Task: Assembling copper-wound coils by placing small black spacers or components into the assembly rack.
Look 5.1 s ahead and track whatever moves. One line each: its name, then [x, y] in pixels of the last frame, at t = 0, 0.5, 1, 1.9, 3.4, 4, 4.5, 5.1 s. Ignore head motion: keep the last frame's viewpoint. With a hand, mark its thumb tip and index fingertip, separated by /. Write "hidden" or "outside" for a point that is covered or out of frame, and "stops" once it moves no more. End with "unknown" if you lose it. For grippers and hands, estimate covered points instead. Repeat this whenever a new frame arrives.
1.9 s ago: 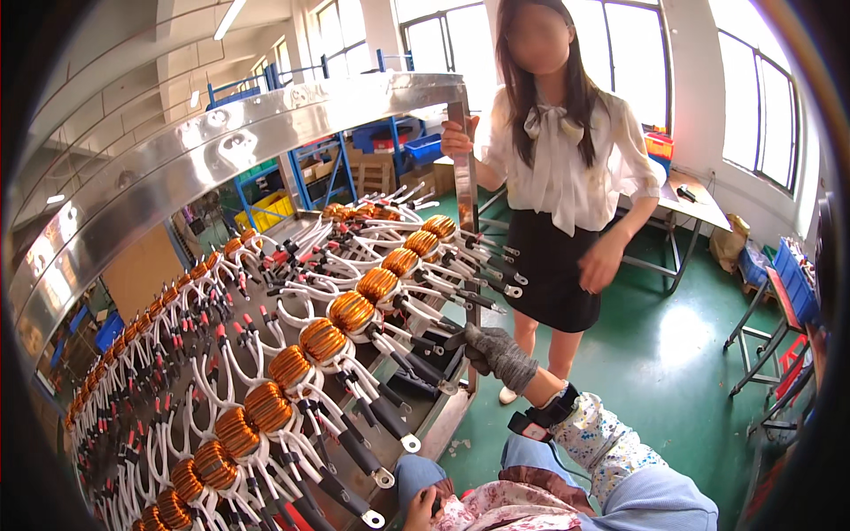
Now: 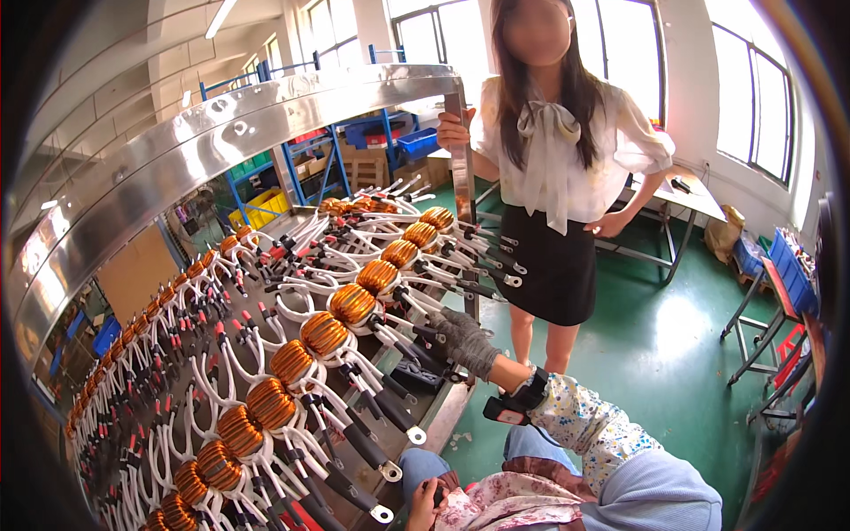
stack of small black spacers: [440, 495] [439, 494] [440, 495] [459, 462] [442, 489] [445, 488] [448, 485] hidden
left hand: [436, 505]/[434, 481] [434, 479]/[443, 484] [433, 477]/[445, 485] [456, 447]/[462, 444] [440, 476]/[446, 480] [440, 475]/[447, 478] [440, 470]/[454, 477] [436, 448]/[452, 441]
right hand: [429, 333]/[426, 319] [441, 305]/[436, 315] [449, 347]/[444, 346] [481, 433]/[482, 426] [444, 319]/[445, 309] [452, 310]/[452, 293] [547, 224]/[548, 210] [450, 469]/[445, 454]

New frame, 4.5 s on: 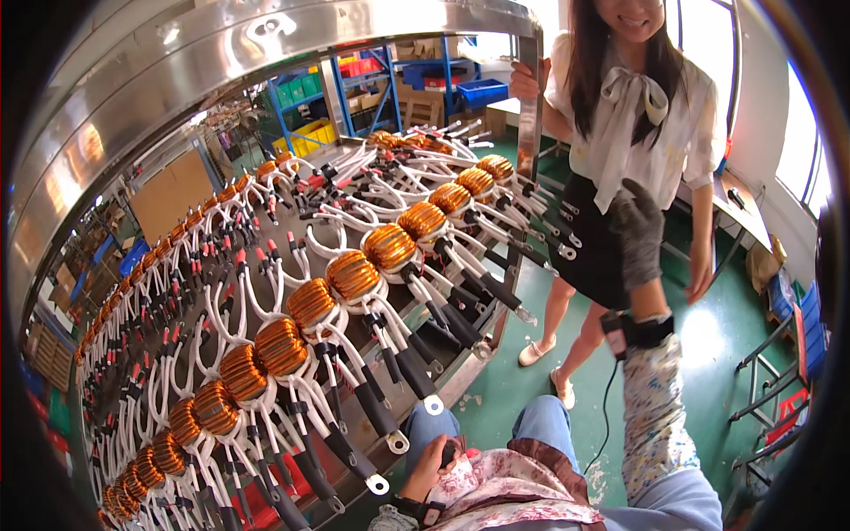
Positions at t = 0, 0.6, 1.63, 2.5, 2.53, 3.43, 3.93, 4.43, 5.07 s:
left hand: [443, 437]/[456, 446] [446, 414]/[463, 410] [437, 420]/[451, 422] [438, 424]/[452, 435] [437, 424]/[451, 435] [433, 439]/[443, 448] stops
right hand: [616, 202]/[618, 188] [454, 441]/[454, 424] [447, 448]/[443, 429] [467, 437]/[459, 429] [469, 439]/[459, 433] [535, 269]/[530, 251] [531, 262]/[529, 250] [503, 251]/[508, 252] [522, 247]/[515, 262]

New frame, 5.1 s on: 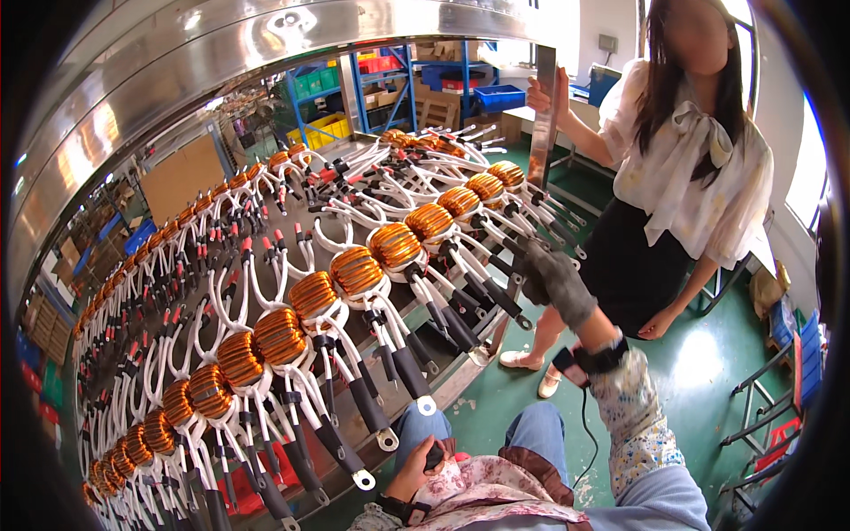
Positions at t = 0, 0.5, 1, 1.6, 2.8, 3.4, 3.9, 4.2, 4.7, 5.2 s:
stack of small black spacers: [434, 455] [450, 449] [425, 458] [425, 459] [432, 458] [435, 451] [453, 433] [463, 433] [430, 455] [433, 457]
left hand: [427, 437]/[440, 448] [452, 450]/[454, 428] [431, 461]/[430, 445] [426, 450]/[431, 448] [432, 442]/[436, 450] [444, 433]/[448, 438] [467, 427]/[467, 433] [478, 426]/[482, 435] [442, 445]/[448, 452] [443, 446]/[448, 455]
right hand: [532, 253]/[524, 268] [457, 456]/[453, 446] [561, 291]/[556, 283] [545, 250]/[545, 240] [534, 248]/[536, 234] [530, 270]/[530, 255] [495, 419]/[498, 401] [523, 389]/[514, 382] [551, 258]/[544, 271] [551, 253]/[542, 262]

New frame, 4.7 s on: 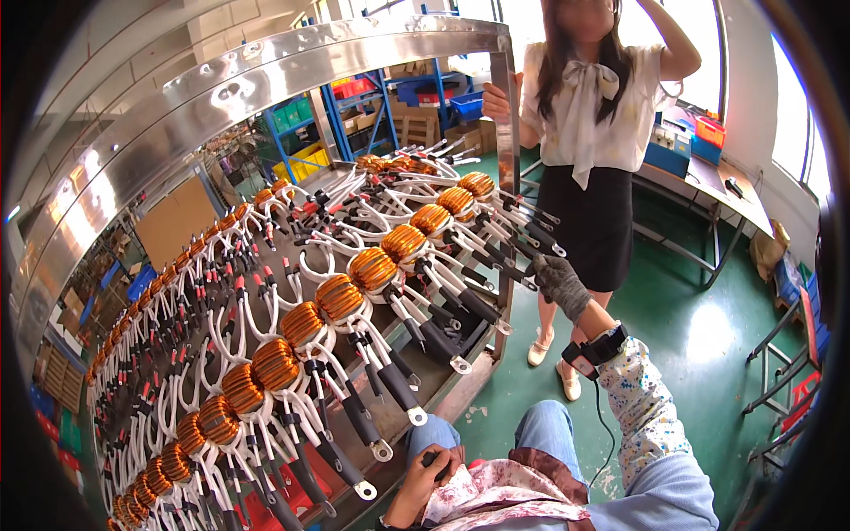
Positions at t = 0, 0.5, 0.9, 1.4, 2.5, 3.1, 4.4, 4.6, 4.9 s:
stack of small black spacers: [436, 463] [440, 466] [446, 464] [449, 455] hidden [469, 448] [442, 468] stops
left hand: [446, 452]/[453, 459] [448, 454]/[455, 463] [454, 453]/[461, 462] [464, 451]/[469, 454] [493, 457]/[494, 444] [482, 442]/[491, 449] [442, 453]/[449, 462] stops
right hand: [533, 259]/[528, 272] [530, 254]/[524, 264] [510, 235]/[511, 242] [520, 233]/[519, 246] [482, 452]/[480, 443] [495, 410]/[493, 405] [541, 239]/[539, 229] [541, 242]/[539, 230] [539, 236]/[538, 221]

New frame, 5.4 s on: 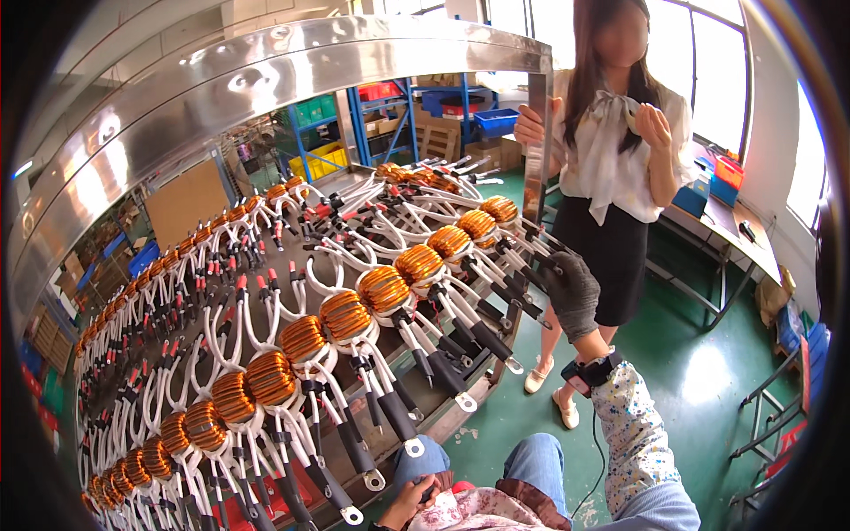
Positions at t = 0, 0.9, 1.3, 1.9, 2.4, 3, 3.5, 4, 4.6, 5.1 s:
stack of small black spacers: [428, 493] [459, 479] [467, 482] [435, 484] [425, 490] [426, 492] [425, 491] [427, 492] [428, 494] [477, 460]
left hand: [431, 477]/[436, 486] [458, 459]/[467, 483] [469, 463]/[480, 483] [436, 468]/[444, 475] [427, 475]/[433, 484] [428, 476]/[435, 484] [427, 475]/[434, 485] [429, 477]/[436, 490] [433, 478]/[438, 488] [496, 462]/[500, 461]
right hand: [550, 273]/[556, 255] [495, 454]/[494, 438] [477, 480]/[482, 469] [587, 286]/[576, 301] [578, 268]/[572, 278] [575, 265]/[571, 276] [576, 266]/[572, 277] [559, 251]/[553, 264] [568, 252]/[556, 258] [501, 452]/[501, 433]

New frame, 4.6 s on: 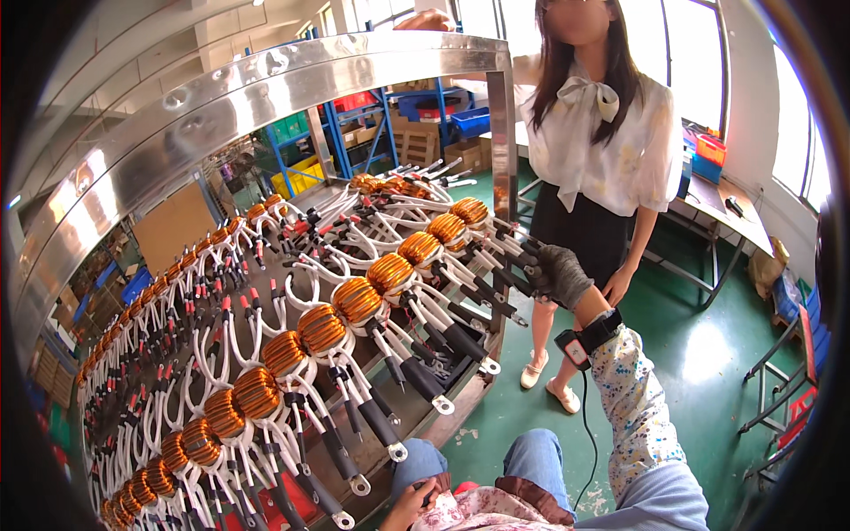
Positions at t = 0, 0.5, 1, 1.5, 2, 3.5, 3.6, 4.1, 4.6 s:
stack of small black spacers: [426, 496] [465, 459] [463, 473] [445, 473] [418, 490] [421, 487] [423, 488] hidden hidden
left hand: [429, 481]/[435, 490] [485, 460]/[489, 459] [456, 458]/[467, 481] [440, 457]/[457, 475] [413, 473]/[426, 487] [416, 470]/[428, 485] [422, 472]/[430, 484] [466, 484]/[465, 467] [478, 500]/[455, 457]
right hand: [540, 246]/[529, 253] [486, 451]/[484, 432] [472, 459]/[473, 449] [547, 346]/[546, 345] [561, 264]/[561, 263] [547, 252]/[550, 239] [563, 255]/[567, 244] [452, 479]/[444, 461] [460, 490]/[454, 479]

